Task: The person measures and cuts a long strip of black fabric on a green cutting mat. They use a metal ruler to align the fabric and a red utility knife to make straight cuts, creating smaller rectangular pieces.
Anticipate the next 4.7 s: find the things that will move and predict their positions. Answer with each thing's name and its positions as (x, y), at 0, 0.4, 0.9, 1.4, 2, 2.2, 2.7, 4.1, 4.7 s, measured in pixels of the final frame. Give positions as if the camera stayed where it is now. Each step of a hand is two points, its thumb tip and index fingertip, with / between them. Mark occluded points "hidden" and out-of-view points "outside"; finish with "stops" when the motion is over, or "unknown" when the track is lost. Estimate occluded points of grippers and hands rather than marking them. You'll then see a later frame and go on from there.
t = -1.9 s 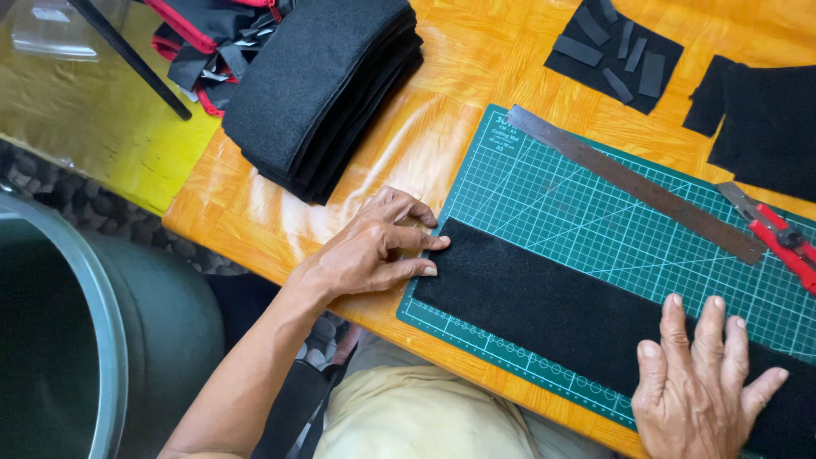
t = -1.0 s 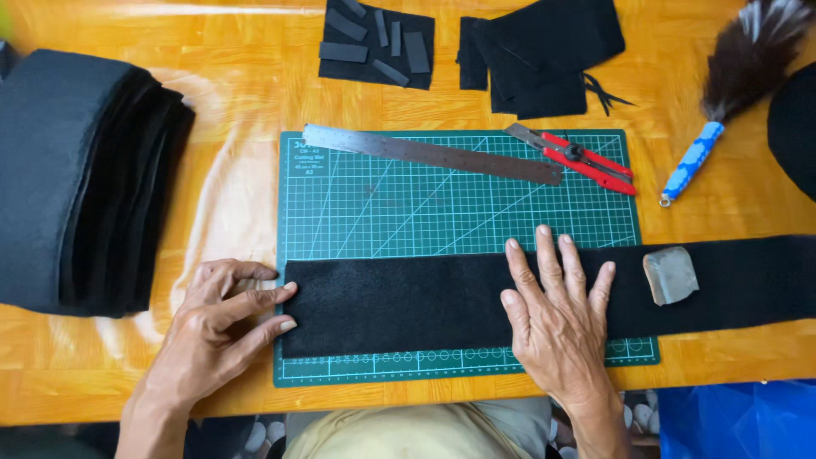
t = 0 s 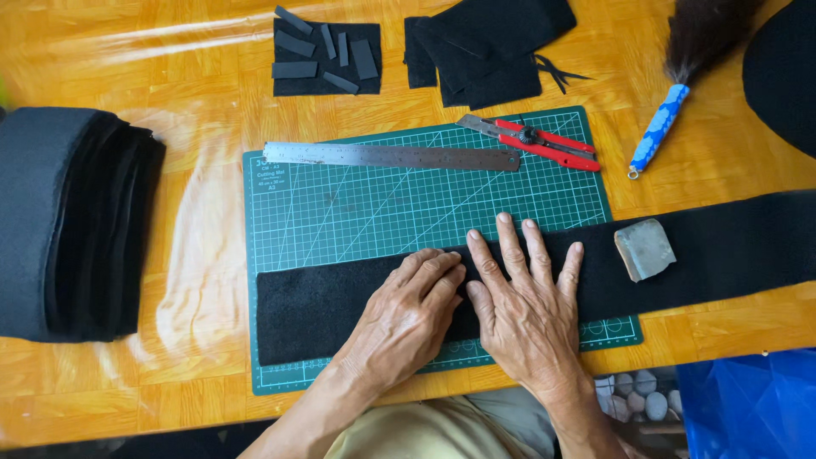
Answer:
metal ruler: (391, 156) (391, 156) (387, 156) (407, 180) (456, 282) (461, 285) (464, 282) stops
left hand: (462, 292)/(464, 266) (456, 301)/(462, 269) (455, 308)/(460, 275) (457, 308)/(462, 277) (444, 312)/(463, 266) (464, 316)/(465, 272) (469, 313)/(468, 270) (460, 298)/(468, 270) (481, 326)/(467, 266)
right hand: (471, 287)/(469, 233) (470, 292)/(468, 235) (453, 179)/(450, 155) (478, 207)/(464, 203) (480, 350)/(473, 304) (482, 286)/(479, 253) (479, 281)/(477, 253) (477, 289)/(481, 252) (488, 283)/(475, 253)

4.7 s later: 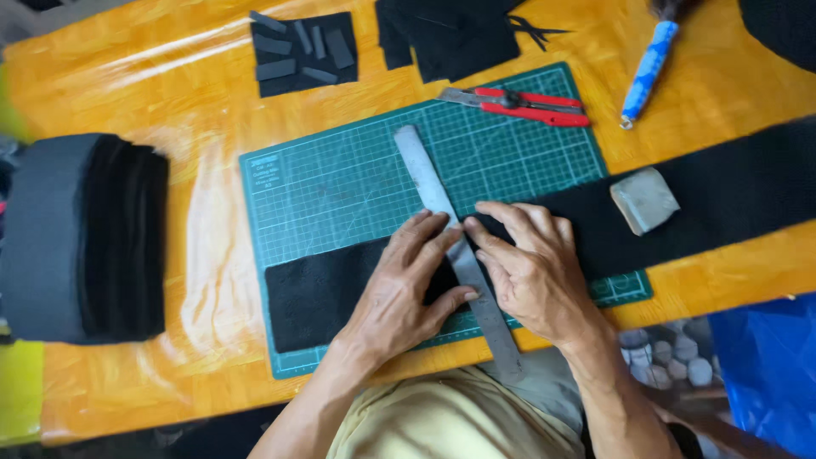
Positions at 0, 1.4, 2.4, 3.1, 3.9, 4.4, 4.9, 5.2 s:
metal ruler: (459, 250) (473, 235) (432, 213) (381, 162) (411, 165) stops
left hand: (475, 295)/(458, 237) (321, 315)/(299, 291) (327, 312)/(308, 289) (328, 312)/(307, 289) (325, 308)/(304, 288) (272, 324)/(279, 294) (255, 317)/(264, 285) (255, 313)/(264, 282)
right hand: (483, 254)/(467, 226) (468, 273)/(477, 226) (448, 287)/(449, 264) (392, 209)/(379, 157) (428, 285)/(433, 222) (455, 285)/(465, 222) (442, 284)/(455, 231) (440, 285)/(454, 230)

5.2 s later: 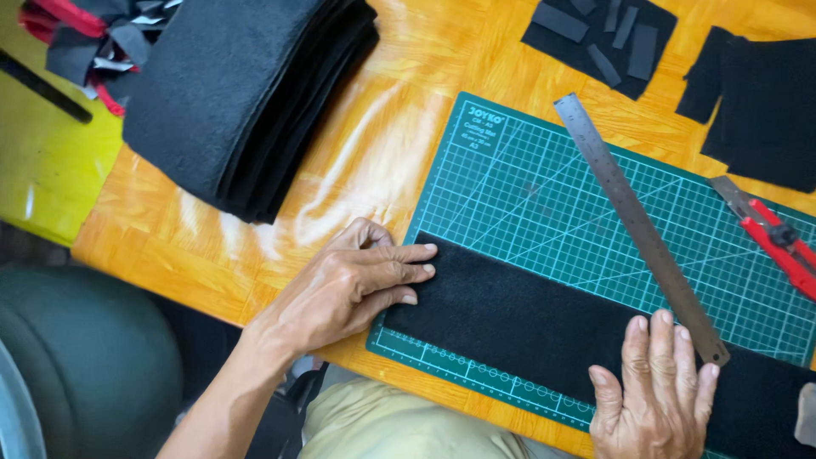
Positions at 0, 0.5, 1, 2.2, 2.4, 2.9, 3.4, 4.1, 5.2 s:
left hand: (416, 299)/(436, 267) (413, 298)/(436, 269) (410, 310)/(429, 268) (418, 308)/(441, 265) (418, 308)/(440, 266) (444, 301)/(446, 267) (451, 294)/(437, 277) (443, 281)/(422, 277) (559, 362)/(619, 325)
right hand: (594, 365)/(637, 317) (596, 361)/(635, 317) (598, 363)/(641, 313) (599, 366)/(640, 314) (597, 366)/(640, 315) (555, 317)/(647, 315) (558, 307)/(640, 316) (563, 310)/(640, 324) (593, 342)/(659, 315)

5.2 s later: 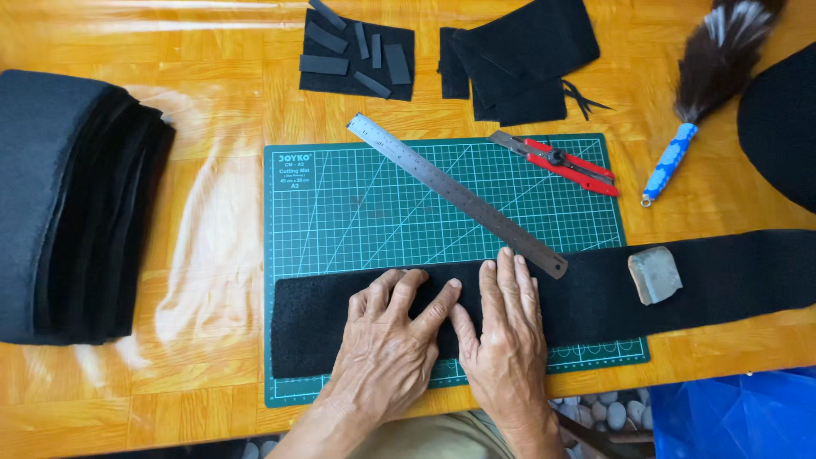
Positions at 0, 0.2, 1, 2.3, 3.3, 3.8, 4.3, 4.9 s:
metal ruler: (458, 195) (458, 195) (461, 191) (490, 295) (490, 292) (491, 289) (490, 285) (486, 281)
left hand: (430, 337)/(456, 285) (450, 329)/(462, 296) (462, 330)/(492, 283) (493, 331)/(494, 277) (503, 336)/(496, 273) stops
right hand: (453, 307)/(486, 262) (463, 308)/(487, 262) (523, 247)/(523, 222) (512, 319)/(516, 280) (493, 291)/(511, 270) (494, 293)/(513, 272) (501, 291)/(516, 272) (490, 318)/(515, 273)

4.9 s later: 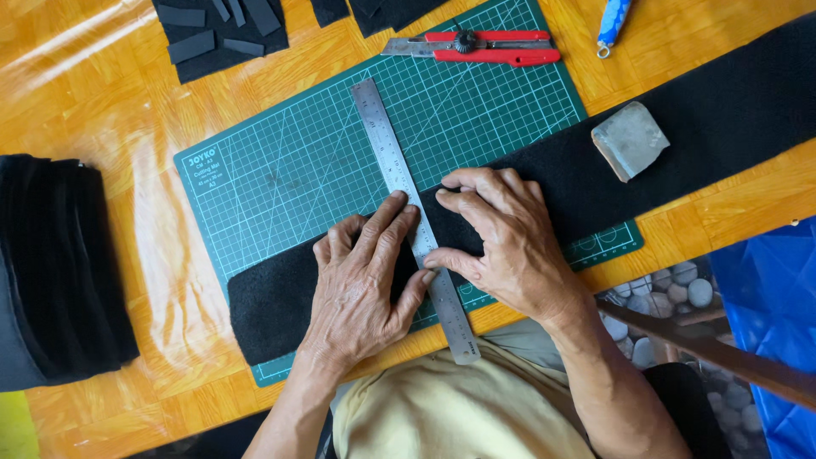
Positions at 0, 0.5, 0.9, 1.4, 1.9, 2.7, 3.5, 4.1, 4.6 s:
left hand: (435, 274)/(413, 209) (446, 292)/(414, 210) stops
right hand: (426, 258)/(437, 203) (427, 258)/(436, 203) (428, 258)/(437, 203) (430, 258)/(437, 202) (430, 258)/(437, 202) (437, 275)/(438, 206) stops

